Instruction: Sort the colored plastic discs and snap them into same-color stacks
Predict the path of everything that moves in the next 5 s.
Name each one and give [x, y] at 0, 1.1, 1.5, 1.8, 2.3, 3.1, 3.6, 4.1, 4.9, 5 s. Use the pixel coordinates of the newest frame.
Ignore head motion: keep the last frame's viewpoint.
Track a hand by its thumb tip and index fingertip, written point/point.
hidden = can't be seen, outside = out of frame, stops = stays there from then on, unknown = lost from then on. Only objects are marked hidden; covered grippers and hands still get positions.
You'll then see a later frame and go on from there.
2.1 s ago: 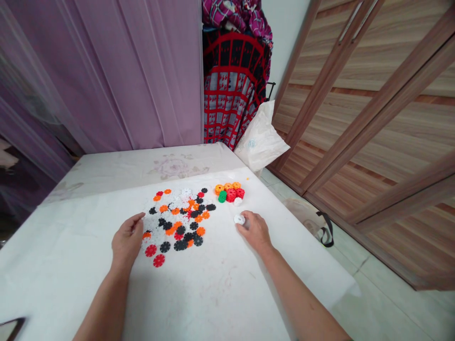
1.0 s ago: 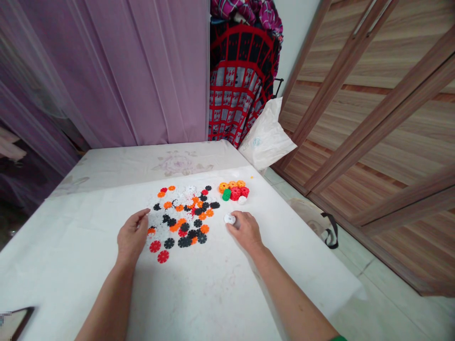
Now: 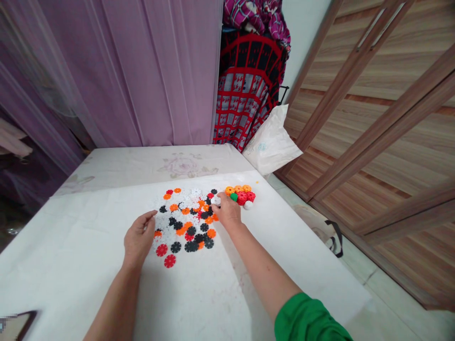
right hand: [215, 204]/[217, 196] [227, 212]/[221, 208] [216, 219]/[209, 213] [215, 219]/[208, 214] [207, 212]/[198, 207] [215, 205]/[211, 200] [213, 214]/[207, 206] [214, 213]/[210, 204] [216, 210]/[211, 203] [217, 204]/[211, 197]

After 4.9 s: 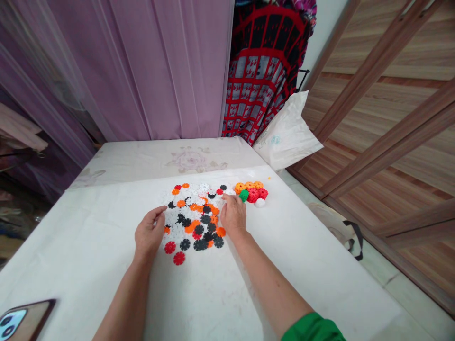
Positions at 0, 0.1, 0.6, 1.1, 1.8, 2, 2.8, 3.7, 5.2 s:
pile of mixed-color discs: [195, 218] [195, 218] [195, 218] [193, 221] [193, 222] [192, 222] [193, 225] [200, 226] [195, 223]
left hand: [162, 214]/[165, 209] [162, 214]/[165, 208] [158, 214]/[162, 207] [157, 214]/[161, 207] [158, 214]/[161, 207] [163, 214]/[163, 205] [181, 205]/[179, 196] [200, 241]/[196, 222] [197, 242]/[196, 226]
right hand: [226, 206]/[220, 199] [226, 200]/[220, 193] [214, 190]/[214, 187] [194, 188]/[193, 185] [181, 191]/[179, 185] [175, 200]/[173, 196] [197, 197]/[197, 193] [221, 234]/[213, 226] [235, 232]/[225, 233]

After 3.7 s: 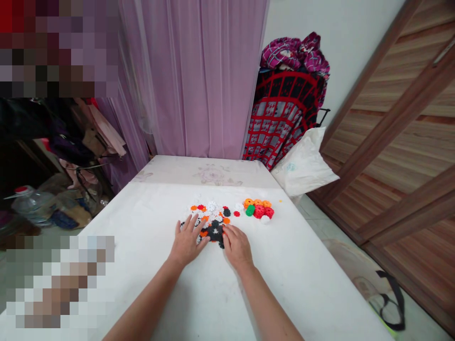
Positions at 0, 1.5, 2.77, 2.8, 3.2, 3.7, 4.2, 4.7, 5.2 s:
left hand: [207, 237]/[207, 222] [205, 238]/[207, 225] [203, 242]/[208, 234] [203, 242]/[208, 234] [201, 236]/[206, 231] [181, 213]/[185, 208] [184, 201]/[184, 197] [185, 201]/[186, 199] [186, 201]/[188, 200]
right hand: [225, 236]/[220, 229] [237, 238]/[229, 236] [221, 241]/[218, 233] [220, 241]/[218, 233] [227, 237]/[222, 233] [236, 239]/[234, 231] [232, 238]/[229, 232] [232, 230]/[227, 223] [230, 227]/[223, 217]

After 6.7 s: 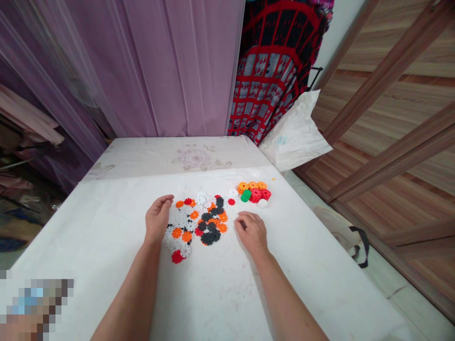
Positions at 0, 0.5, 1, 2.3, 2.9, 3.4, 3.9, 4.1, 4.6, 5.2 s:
small white disc: hidden hidden hidden [215, 213] [215, 214] [215, 214] [239, 212] stops
right hand: [239, 220]/[236, 222] [241, 220]/[237, 221] [232, 218]/[226, 213] [219, 218]/[217, 214] [215, 215]/[216, 212] [216, 214]/[213, 215] [246, 211]/[245, 212] [244, 213]/[242, 215] [243, 216]/[241, 212] [242, 220]/[238, 213]

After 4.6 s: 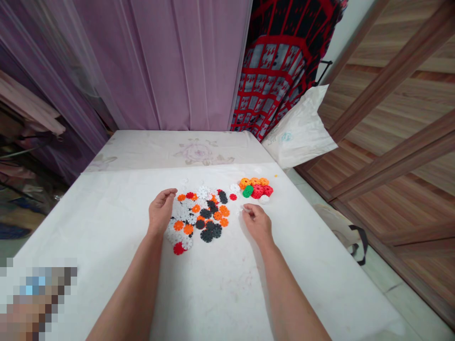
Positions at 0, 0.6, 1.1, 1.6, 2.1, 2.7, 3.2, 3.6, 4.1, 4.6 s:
left hand: [173, 194]/[175, 191] [174, 194]/[175, 191] [174, 194]/[176, 191] [174, 194]/[175, 191] [173, 194]/[175, 191] [172, 194]/[175, 191] [170, 201]/[175, 198] [167, 207]/[172, 202] [175, 214]/[173, 203] [193, 203]/[186, 192]
right hand: [244, 212]/[242, 208] [242, 215]/[239, 208] [242, 215]/[238, 210] [239, 214]/[237, 208] [239, 214]/[237, 209] [244, 211]/[240, 208] [198, 240]/[194, 237] [177, 252]/[183, 242] [197, 222]/[198, 218] [201, 228]/[200, 221]

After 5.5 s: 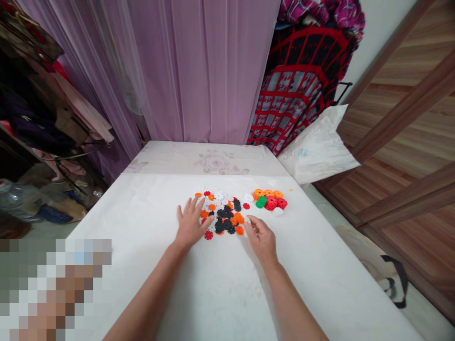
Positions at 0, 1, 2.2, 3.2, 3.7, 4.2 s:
left hand: [209, 216]/[203, 199] [191, 206]/[188, 195] stops
right hand: [246, 223]/[244, 218] [251, 221]/[252, 217] [251, 217]/[252, 212] [243, 210]/[244, 208] [244, 211]/[245, 207] [247, 212]/[247, 208]

